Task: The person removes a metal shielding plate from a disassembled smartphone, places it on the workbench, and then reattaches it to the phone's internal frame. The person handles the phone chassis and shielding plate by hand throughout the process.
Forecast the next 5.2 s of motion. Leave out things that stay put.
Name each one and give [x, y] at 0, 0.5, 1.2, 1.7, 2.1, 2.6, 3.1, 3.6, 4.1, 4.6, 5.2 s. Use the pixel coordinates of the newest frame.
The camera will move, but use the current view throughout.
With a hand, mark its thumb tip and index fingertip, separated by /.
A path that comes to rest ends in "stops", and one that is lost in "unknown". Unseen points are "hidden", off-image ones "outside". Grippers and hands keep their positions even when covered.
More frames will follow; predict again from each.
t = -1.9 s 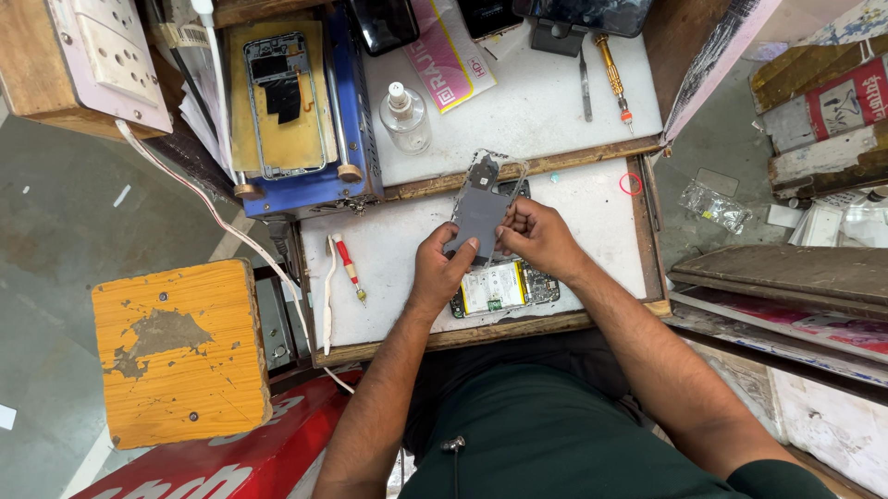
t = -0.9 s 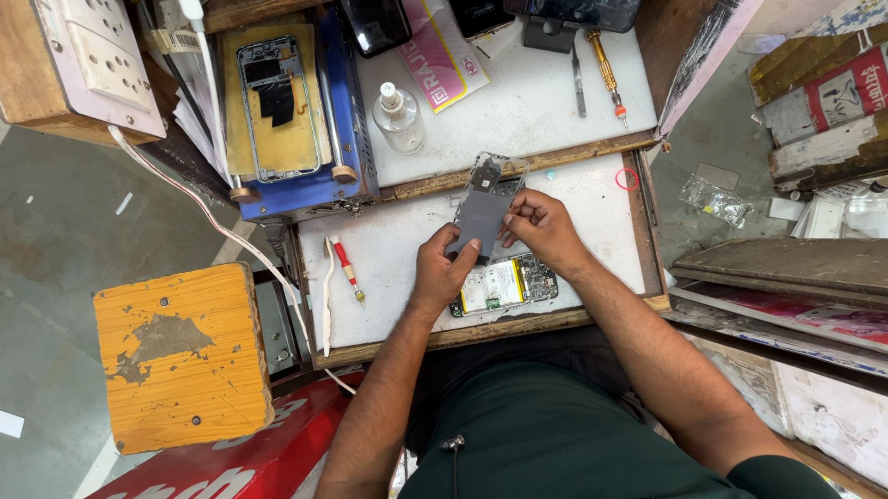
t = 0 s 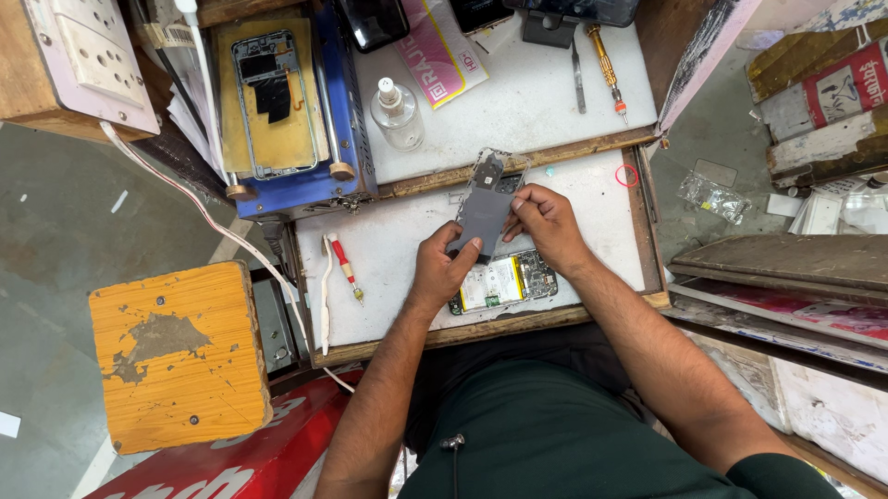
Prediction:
gray shielding plate with clear edges: [484, 208] [486, 208] [482, 207] [482, 207] [485, 206] [488, 207] [484, 205] [494, 204] [508, 218] stops
left hand: [478, 241]/[475, 243] [477, 242]/[475, 241] [475, 241]/[474, 237] [474, 242]/[473, 234] [478, 243]/[476, 237] [480, 242]/[478, 236] [479, 238]/[477, 233] [471, 227]/[488, 234] [479, 223]/[478, 226] [487, 229]/[491, 226] [489, 220]/[488, 233]
right hand: [513, 197]/[504, 206] [511, 202]/[505, 208] [512, 204]/[509, 204] [512, 206]/[509, 204] [518, 195]/[510, 208] [521, 195]/[510, 206] [505, 211]/[504, 195] [508, 200]/[497, 203] [495, 217]/[491, 220] [506, 210]/[500, 213] [502, 214]/[499, 218]

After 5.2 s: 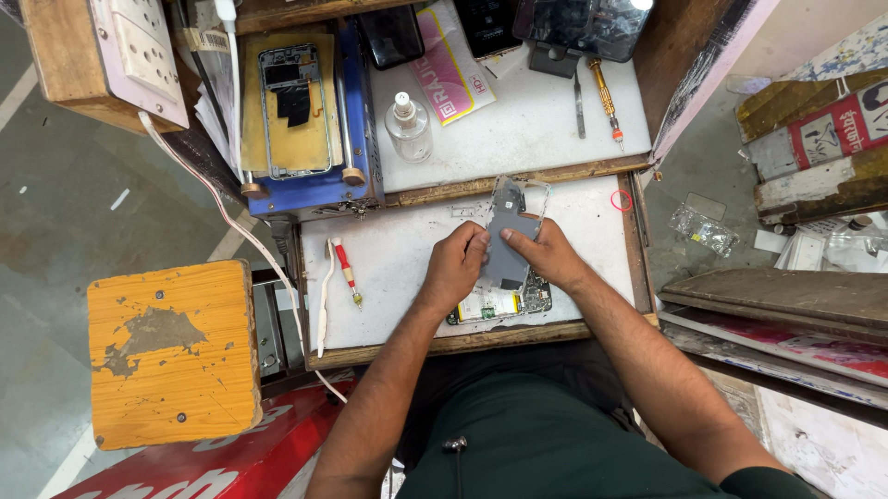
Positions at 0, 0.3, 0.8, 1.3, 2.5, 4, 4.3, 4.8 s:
gray shielding plate with clear edges: [511, 234] [510, 236] [513, 233] [517, 227] [499, 231] [386, 263] stops
opened smartphone with exposed battery: [498, 299] [498, 299] [498, 299] [498, 299] [498, 299] [449, 264] [454, 267] [493, 274]
left hand: [487, 236]/[486, 248] [482, 241]/[485, 254] [487, 242]/[486, 245] [493, 278]/[488, 243] [506, 276]/[485, 219] [429, 309]/[387, 268] [438, 307]/[398, 272] [471, 293]/[462, 265]
right hand: [501, 231]/[497, 234] [500, 232]/[495, 237] [502, 227]/[497, 233] [510, 216]/[500, 220] [500, 238]/[486, 227] [515, 282]/[516, 253] [459, 373]/[439, 347] [507, 340]/[498, 334]

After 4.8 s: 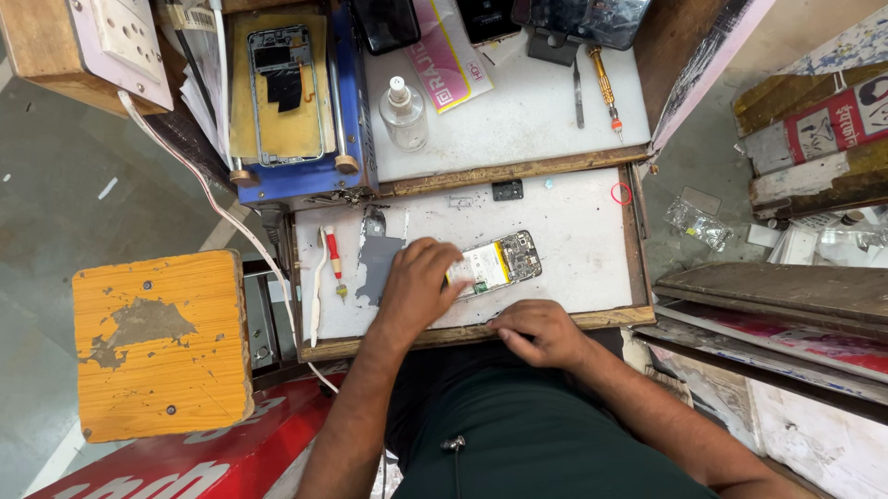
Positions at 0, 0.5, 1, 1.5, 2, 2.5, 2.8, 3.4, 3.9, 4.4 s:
left hand: [466, 285]/[457, 257] [470, 242]/[473, 240] [469, 210]/[470, 202] [438, 295]/[425, 263] [429, 265]/[420, 239] [427, 241]/[425, 239] [461, 213]/[461, 204] [458, 294]/[454, 247] [343, 170]/[304, 122] [293, 165]/[289, 156]
right hand: [502, 332]/[493, 326] [506, 312]/[496, 307] [505, 312]/[495, 307] [530, 288]/[521, 284] [537, 263]/[534, 230] [537, 265]/[533, 232] [545, 266]/[536, 232] [542, 262]/[532, 230] [546, 253]/[543, 227] [544, 250]/[541, 227]

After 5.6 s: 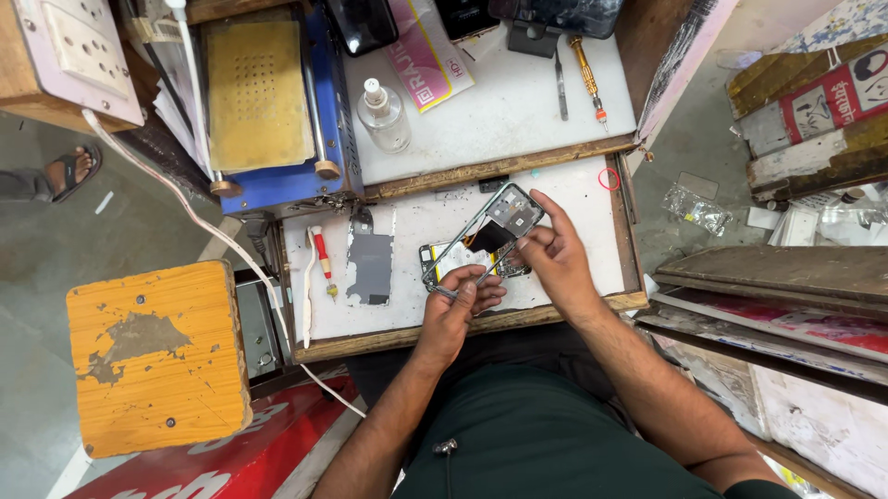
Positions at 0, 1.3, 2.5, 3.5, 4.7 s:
left hand: [471, 281]/[485, 269] [486, 283]/[501, 260] stops
right hand: [523, 242]/[534, 195] [508, 256]/[504, 236] [512, 259]/[505, 236] [508, 262]/[500, 234] [510, 261]/[503, 241]

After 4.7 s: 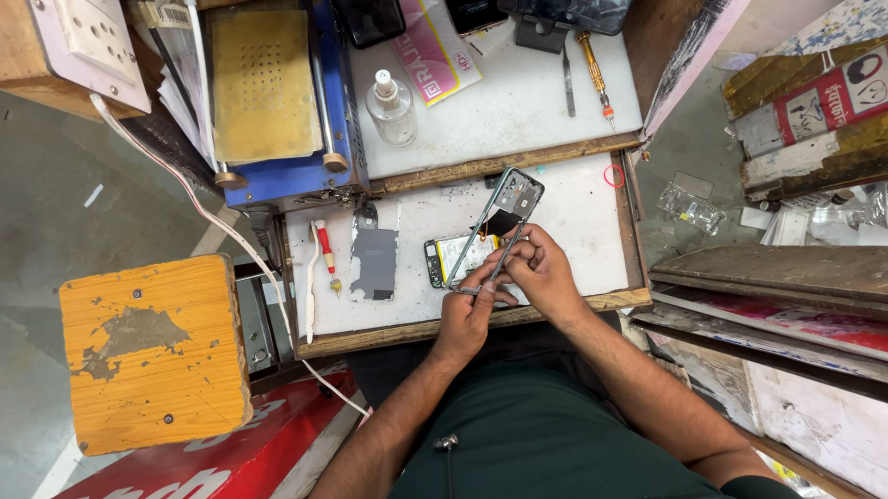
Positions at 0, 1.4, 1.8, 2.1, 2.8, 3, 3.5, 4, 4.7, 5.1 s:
right hand: [511, 257]/[504, 238] [519, 242]/[508, 239] [515, 248]/[508, 241] [522, 236]/[508, 240] [517, 249]/[506, 241] [519, 246]/[506, 240] [516, 247]/[506, 239] [515, 251]/[502, 239] [517, 241]/[503, 240] [513, 248]/[501, 237]

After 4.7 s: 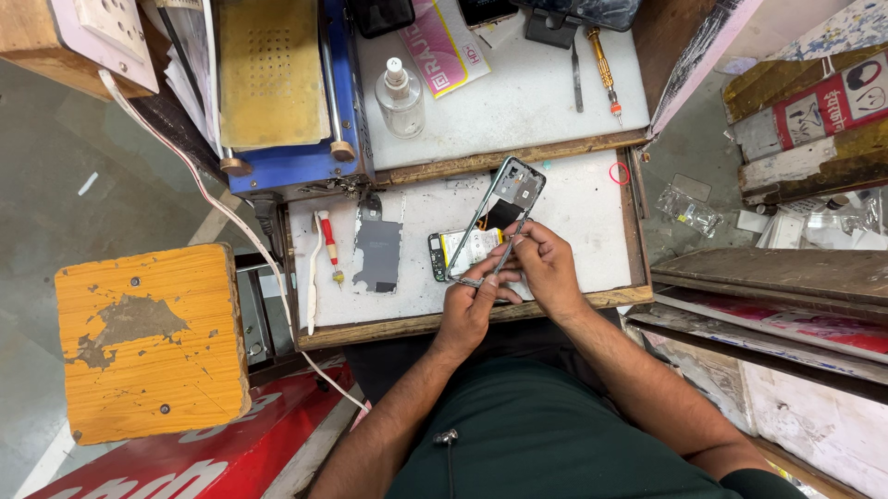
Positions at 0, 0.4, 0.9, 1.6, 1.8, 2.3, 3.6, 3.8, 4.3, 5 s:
right hand: [519, 237]/[505, 236] [515, 244]/[504, 233] [522, 237]/[505, 233] [522, 241]/[508, 234] [524, 236]/[509, 237] [523, 237]/[507, 234] [520, 237]/[521, 201] stops

